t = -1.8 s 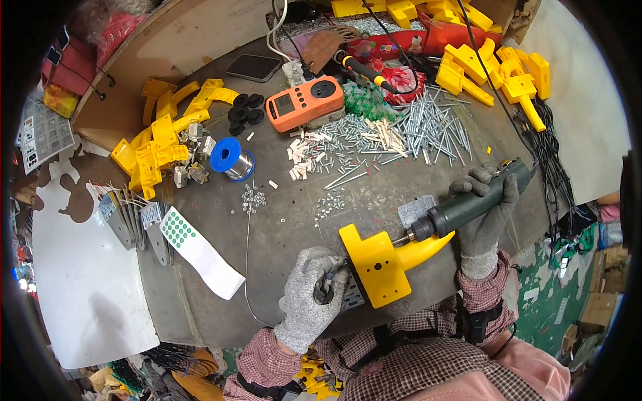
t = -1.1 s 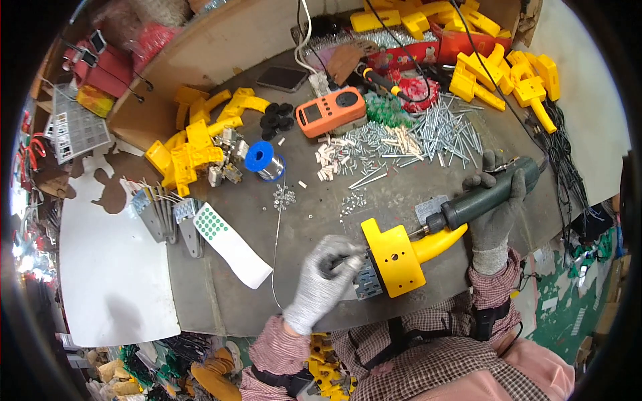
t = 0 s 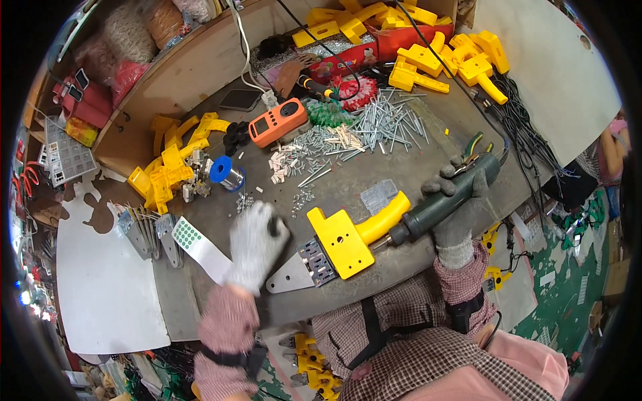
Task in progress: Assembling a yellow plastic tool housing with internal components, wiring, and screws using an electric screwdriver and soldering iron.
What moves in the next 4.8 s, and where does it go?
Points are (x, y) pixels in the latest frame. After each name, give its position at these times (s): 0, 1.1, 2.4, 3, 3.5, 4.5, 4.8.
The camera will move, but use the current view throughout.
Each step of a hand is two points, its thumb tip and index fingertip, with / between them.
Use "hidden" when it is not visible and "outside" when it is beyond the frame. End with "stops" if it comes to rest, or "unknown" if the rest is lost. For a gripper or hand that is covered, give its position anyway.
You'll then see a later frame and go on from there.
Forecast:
yellow tool housing with metal plate: (341, 244) (349, 244) (337, 237) (335, 255) (337, 252) (344, 252) (335, 256)
dark green electric screwdriver: (443, 203) (441, 204) (493, 123) (503, 138) stops
red and green indicator light wires: hidden hidden hidden hidden (360, 94) (381, 163) (337, 218)
left hand: (276, 225)/(272, 218) (334, 282)/(324, 277) (317, 278)/(294, 248) (304, 269)/(295, 244) (321, 179)/(317, 150) (345, 263)/(347, 232) (274, 253)/(263, 232)
right hand: (483, 173)/(457, 160) (482, 171)/(460, 168) (498, 142)/(498, 120) (361, 88)/(353, 80) (356, 108)/(358, 102) (373, 183)/(379, 182) (334, 236)/(338, 221)

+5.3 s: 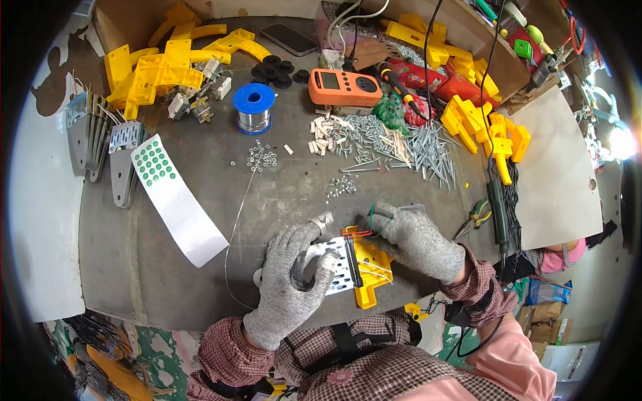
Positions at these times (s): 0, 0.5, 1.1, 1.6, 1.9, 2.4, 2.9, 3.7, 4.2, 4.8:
yellow tool housing with metal plate: (369, 267) (368, 265) (371, 259) (370, 264) (369, 266) (400, 248) (394, 260) (404, 258) (390, 277) (385, 284)
red and green indicator light wires: (365, 229) (372, 238) (424, 195) (386, 245) (381, 242) (413, 268) hidden hidden (392, 276) (384, 227)
left hand: (330, 261)/(318, 226) (338, 267)/(331, 230) (335, 265)/(337, 231) (334, 264)/(337, 232) (339, 266)/(337, 233) (353, 273)/(375, 243) (392, 281)/(385, 245) (397, 281)/(391, 241) (370, 235)/(355, 207) (360, 293)/(383, 276)
right hand: (372, 244)/(366, 224) (371, 250)/(365, 229) (410, 204)/(402, 216) (382, 246)/(371, 227) (383, 244)/(368, 226) (414, 231)/(405, 213) (387, 275)/(394, 242) (393, 276)/(399, 236) (396, 268)/(379, 239) (375, 244)/(365, 234)

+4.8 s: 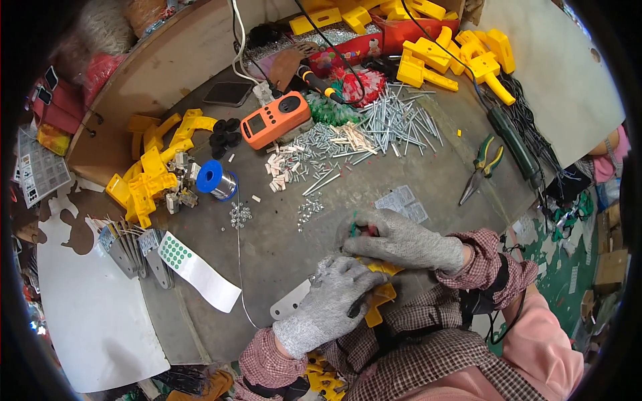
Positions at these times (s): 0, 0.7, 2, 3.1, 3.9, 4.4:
yellow tool housing with metal plate: (379, 286) (367, 290) stops
red and green indicator light wires: (361, 230) (328, 254) (338, 253) (342, 256) (344, 258) (346, 261)
left hand: (363, 298)/(380, 276) (326, 260)/(299, 230) (323, 266)/(296, 236) (319, 272)/(320, 271) (326, 270)/(315, 280) (321, 263)/(317, 285)
right hand: (353, 252)/(347, 243) (337, 261)/(340, 252) (342, 256)/(341, 246) (336, 268)/(333, 251) (336, 273)/(331, 258) (335, 274)/(331, 260)

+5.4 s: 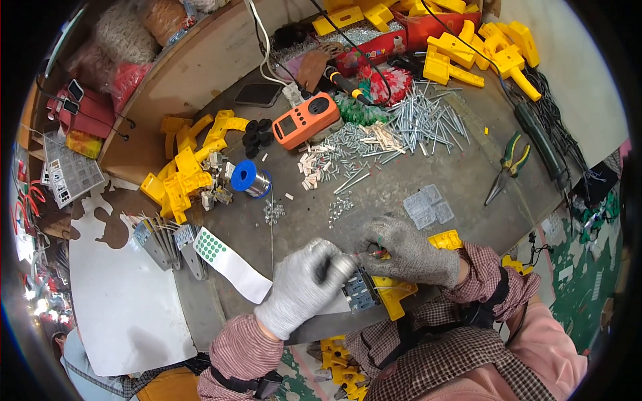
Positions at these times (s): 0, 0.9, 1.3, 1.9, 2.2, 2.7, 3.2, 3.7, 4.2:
small white insulating sleeve: (289, 196) (290, 199) (335, 263) (343, 263) (340, 263) (352, 260) (352, 259) (347, 258) (342, 257)
left hand: (349, 256)/(343, 261) (291, 205)/(288, 198) (334, 272)/(329, 261) (338, 271)/(336, 261) (335, 273)/(333, 262) (352, 268)/(351, 257) (352, 258)/(340, 259) (363, 141)/(364, 136) (309, 205)/(311, 203)
right hand: (362, 264)/(362, 249) (362, 270)/(368, 253) (361, 267)/(371, 251) (363, 269)/(361, 254) (362, 270)/(361, 254) (361, 269)/(369, 249) (372, 264)/(368, 249) (410, 244)/(405, 231) (540, 87)/(545, 93)

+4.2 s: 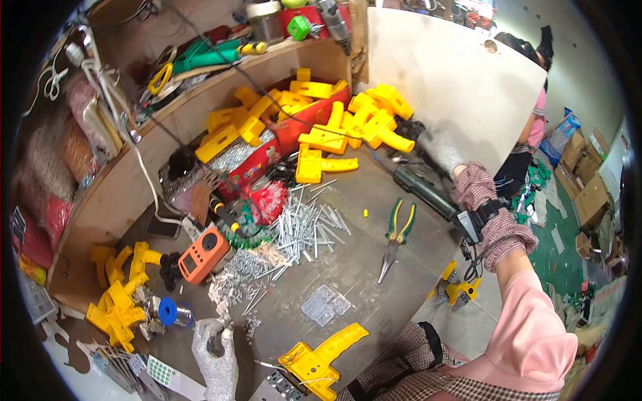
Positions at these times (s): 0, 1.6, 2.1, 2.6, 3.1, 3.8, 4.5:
black power cord with plug: (419, 135) (366, 152) (334, 173) (350, 233) (332, 256) stops
left hand: (226, 330)/(227, 328) (273, 380)/(271, 373) (267, 387)/(268, 384) (263, 387)/(263, 384) (276, 339)/(260, 317) (257, 337)/(250, 329) (258, 343)/(251, 336)
right hand: (419, 136)/(427, 138) (413, 151)/(411, 141) (348, 179)/(343, 171) (401, 304)/(380, 308) (280, 328)/(274, 316) (275, 316)/(278, 313) (280, 337)/(275, 324)

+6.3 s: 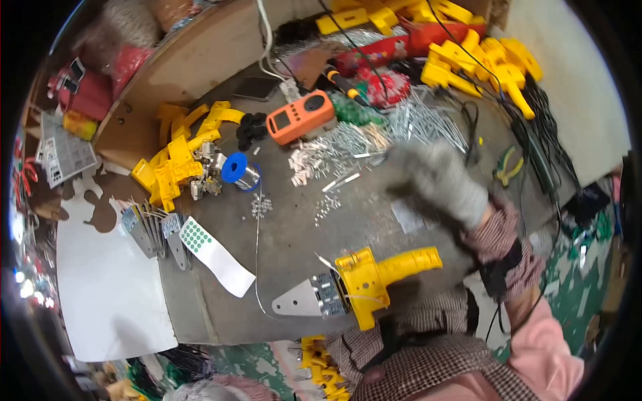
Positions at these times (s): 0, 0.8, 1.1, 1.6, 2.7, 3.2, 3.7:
red and green indicator light wires: (351, 263) (339, 254) (351, 235) (345, 248) (352, 255) (352, 254) (353, 247)
black power cord with plug: (471, 140) (444, 168) (450, 167) (442, 173) (438, 174) (439, 174) (446, 173)
left hand: (280, 355)/(291, 346) (339, 262)/(318, 255) (323, 299)/(313, 295) (365, 309)/(369, 290) (342, 281)/(340, 268) (344, 273)/(342, 264) (350, 274)/(348, 262)
right hand: (399, 168)/(388, 155) (346, 263)/(350, 257) (348, 250)/(349, 246) (351, 260)/(347, 244) (355, 275)/(359, 259) (353, 274)/(358, 257) (359, 225)/(357, 229)

